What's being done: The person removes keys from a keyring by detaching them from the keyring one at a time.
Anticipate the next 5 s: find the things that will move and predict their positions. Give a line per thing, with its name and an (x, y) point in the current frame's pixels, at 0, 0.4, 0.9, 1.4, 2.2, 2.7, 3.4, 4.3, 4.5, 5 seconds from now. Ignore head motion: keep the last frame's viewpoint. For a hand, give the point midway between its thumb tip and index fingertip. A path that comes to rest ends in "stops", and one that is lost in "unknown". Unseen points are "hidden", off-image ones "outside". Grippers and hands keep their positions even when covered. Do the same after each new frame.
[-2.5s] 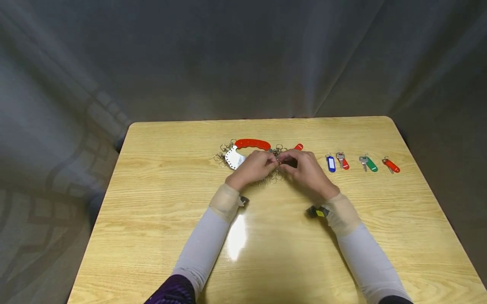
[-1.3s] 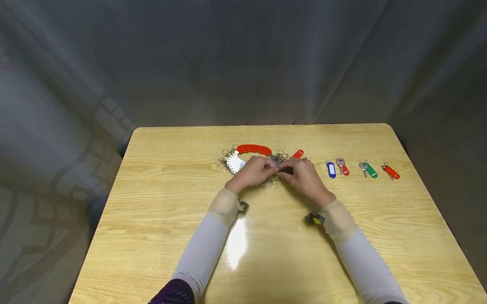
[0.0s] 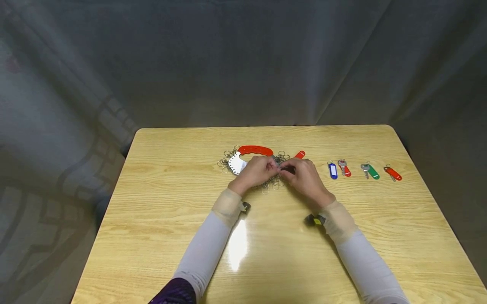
key with black tag: (287, 169) (288, 168) (290, 168) (290, 167) (318, 168) (334, 186) (340, 191) stops
right hand: (283, 170) (283, 170) (284, 171) (283, 169) (311, 170) (341, 184) (348, 184) (341, 189) (331, 179) (297, 170)

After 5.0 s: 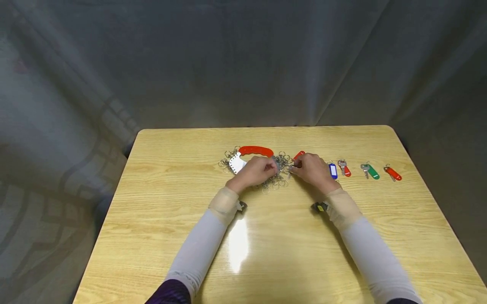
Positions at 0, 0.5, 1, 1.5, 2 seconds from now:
left hand: (281, 173) (285, 169) (287, 167) (292, 168) (287, 165)

